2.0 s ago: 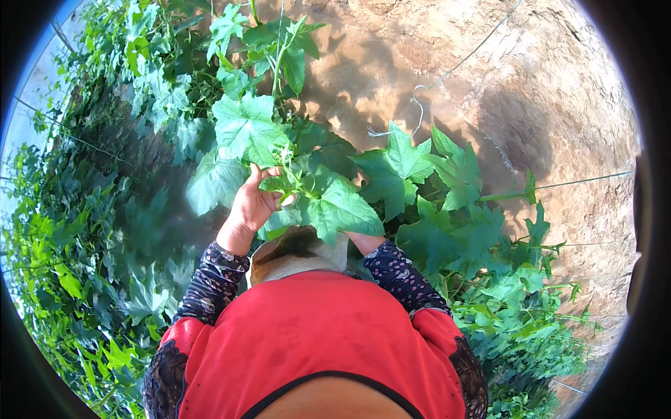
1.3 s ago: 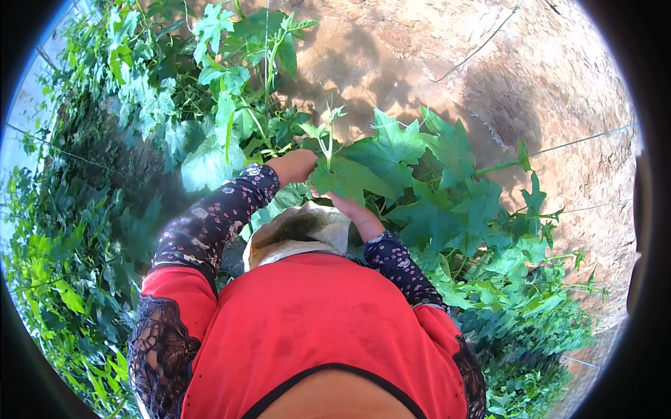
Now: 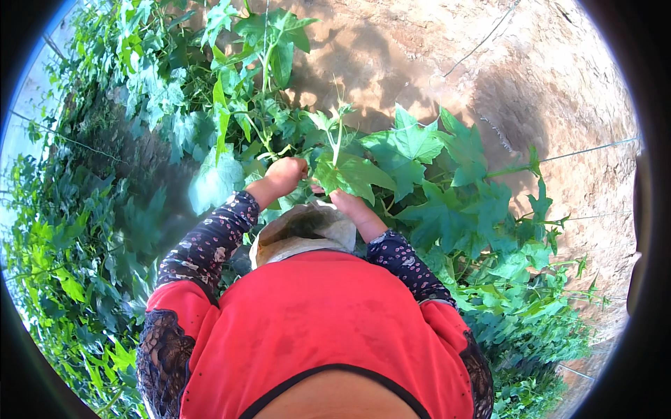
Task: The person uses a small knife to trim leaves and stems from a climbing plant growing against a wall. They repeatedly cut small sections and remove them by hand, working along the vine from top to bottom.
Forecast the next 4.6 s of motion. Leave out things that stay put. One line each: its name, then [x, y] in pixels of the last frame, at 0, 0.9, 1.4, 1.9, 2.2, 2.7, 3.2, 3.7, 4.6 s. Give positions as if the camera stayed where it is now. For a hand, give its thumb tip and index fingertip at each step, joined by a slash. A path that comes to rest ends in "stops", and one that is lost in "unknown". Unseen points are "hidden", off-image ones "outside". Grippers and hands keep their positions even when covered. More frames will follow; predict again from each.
leafy green vine shoot: [334, 159] [354, 161] [365, 161] [353, 158] [345, 165] [348, 171] [344, 175] [353, 141] [331, 144]
left hand: [301, 176]/[301, 173] [289, 117]/[290, 122] [290, 127]/[286, 128] [293, 167]/[291, 159] [306, 180]/[306, 181] [292, 174]/[302, 176] [294, 170]/[301, 175] [316, 191]/[315, 185] [325, 163]/[325, 151]
right hand: [323, 183]/[313, 180] [337, 181]/[328, 178] [347, 169]/[340, 167] [334, 174]/[324, 174] [321, 188]/[314, 186] [323, 191]/[315, 192] [321, 206]/[313, 199] [334, 160]/[329, 155] [333, 162]/[330, 157]

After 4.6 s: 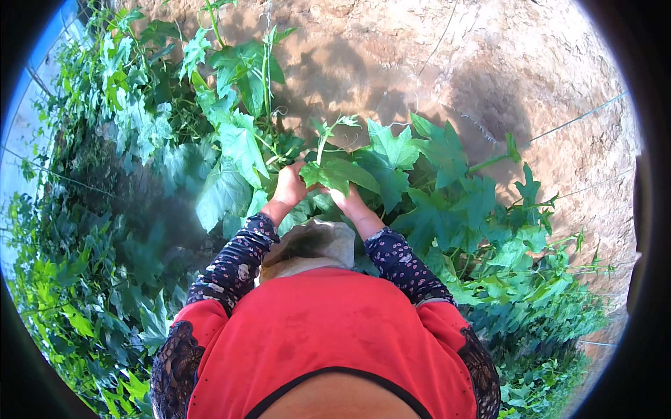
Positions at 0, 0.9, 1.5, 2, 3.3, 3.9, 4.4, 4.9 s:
small metal thumb knife: hidden hidden hidden [373, 116] [326, 169] [323, 171] hidden hidden
leafy green vine shoot: [319, 162] [328, 165] [318, 151] [309, 150] [310, 143] [299, 147] [302, 154] [298, 148]
left hand: [315, 181]/[313, 170] [310, 181]/[306, 178] [319, 158]/[311, 158] [315, 157]/[312, 158] [304, 146]/[303, 143] [293, 147]/[295, 149] [296, 158]/[299, 162] [287, 151]/[292, 149]
right hand: [323, 180]/[319, 175] [337, 169]/[328, 166] [335, 181]/[331, 177] [376, 112]/[371, 97] [324, 167]/[317, 153] [324, 167]/[313, 167] [305, 151]/[300, 148] [299, 141]/[294, 137]

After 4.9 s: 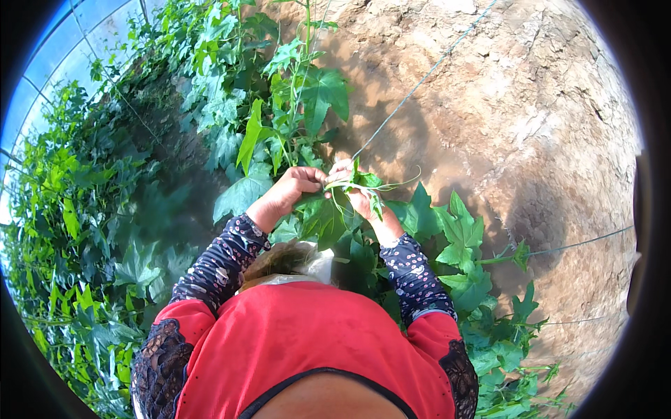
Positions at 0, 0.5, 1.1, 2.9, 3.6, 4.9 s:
leafy green vine shoot: [333, 184] [341, 182] [344, 186] [345, 188] [359, 197] [354, 195]
left hand: [323, 183]/[329, 183] [331, 183]/[332, 184] [334, 185]/[336, 183] [337, 194]/[338, 196] [351, 209]/[354, 201] [342, 204]/[342, 187]
right hand: [337, 179]/[334, 173] [344, 179]/[334, 183] [349, 181]/[339, 182] [383, 196]/[374, 192] [379, 195]/[371, 186] [354, 205]/[352, 198]

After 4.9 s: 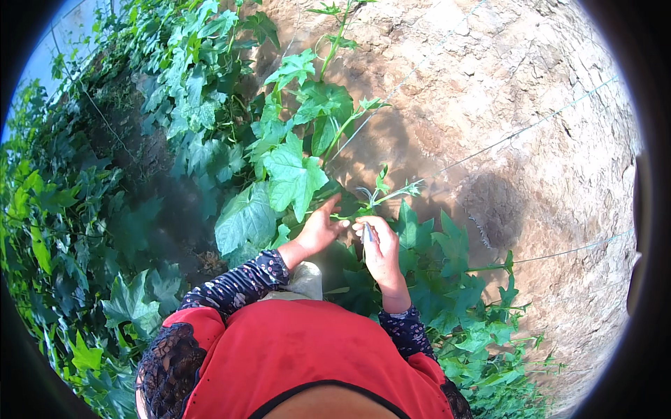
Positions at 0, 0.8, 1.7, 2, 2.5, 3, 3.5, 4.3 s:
small metal thumb knife: [369, 234] [231, 199] [233, 112] [290, 91] [335, 89] [315, 102] [289, 93] [359, 39]
vine shoot with slender leafy tip: hidden [344, 71] [344, 71] [344, 71] [354, 78] [354, 91] [333, 67] [339, 56]
left hand: [348, 220]/[344, 202] [219, 205]/[232, 194] [231, 116]/[238, 125] [266, 87]/[273, 100] [345, 54]/[357, 46] [358, 67]/[366, 64] [355, 49]/[362, 55] [342, 59]/[347, 58]
right hand: [368, 224]/[364, 217] [223, 198]/[218, 195] [233, 111]/[234, 104] [291, 86]/[291, 81] [340, 84]/[338, 76] [326, 99]/[332, 91] [284, 97]/[290, 84] [355, 36]/[363, 34]

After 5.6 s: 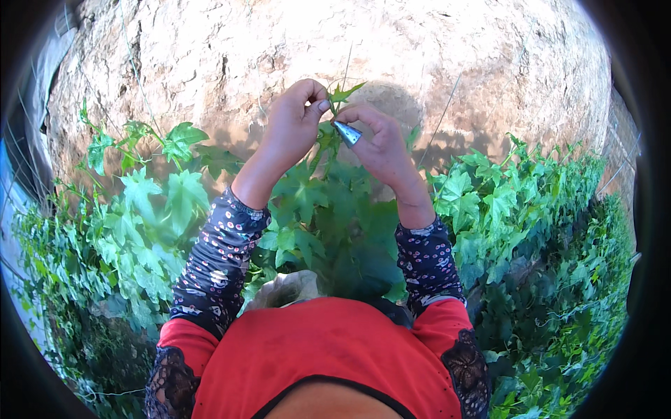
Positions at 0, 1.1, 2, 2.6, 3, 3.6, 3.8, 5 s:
small metal thumb knife: [348, 133] [371, 128] [212, 157] [213, 140] [214, 129] [248, 260] [219, 201] [237, 235]
vine shoot with slender leafy tip: [327, 131] [345, 151] [319, 136] stops
vine shoot with broad leaves: [170, 150] [170, 150] [179, 151] [186, 153] [180, 153] [173, 152] stops
left hand: [322, 100]/[320, 101] [320, 165]/[320, 156] [167, 140]/[166, 135] [182, 146]/[185, 144] [179, 143]/[183, 142] [168, 138]/[172, 138] [168, 139]/[168, 139] [172, 140]/[175, 140]
right hand: [343, 131]/[339, 121] [364, 129]/[357, 118] [211, 153]/[203, 150] [213, 141]/[203, 149] [211, 134]/[211, 123] [242, 253]/[223, 247] [217, 202]/[202, 196] [234, 232]/[220, 232]

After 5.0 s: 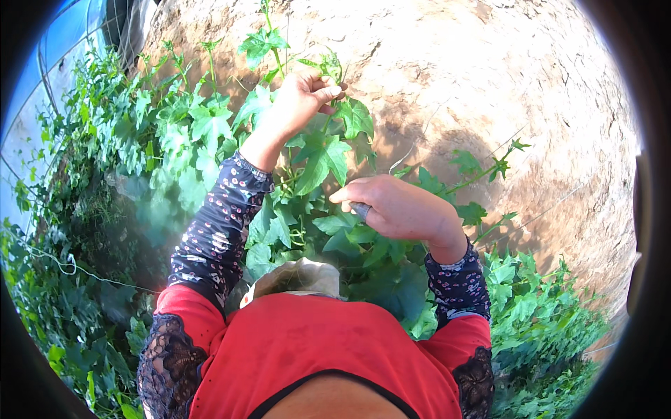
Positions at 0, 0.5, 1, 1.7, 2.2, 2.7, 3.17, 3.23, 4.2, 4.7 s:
small metal thumb knife: [360, 211] [368, 124] [391, 138] [423, 186] [427, 190] [405, 190] [392, 188] [389, 188] [402, 188] [388, 167]
vine shoot with broad leaves: [338, 100] [344, 109] [367, 120] [389, 162] [384, 171] [370, 167] [367, 159] [365, 160] [383, 147] [366, 132]
left hand: [338, 88]/[340, 89] [342, 107]/[345, 92] [358, 120]/[376, 104] [297, 229]/[307, 227] [326, 269]/[338, 260] [300, 190]/[301, 185] [304, 203]/[309, 192] [305, 206]/[309, 193] [298, 217]/[308, 213] [294, 213]/[298, 211]
right hand: [359, 206]/[343, 198] [366, 124]/[357, 116] [393, 137]/[384, 130] [424, 180]/[416, 169] [428, 182]/[418, 170] [411, 189]/[399, 171] [394, 181]/[384, 167] [391, 182]/[380, 168] [406, 181]/[395, 169] [389, 162]/[383, 152]

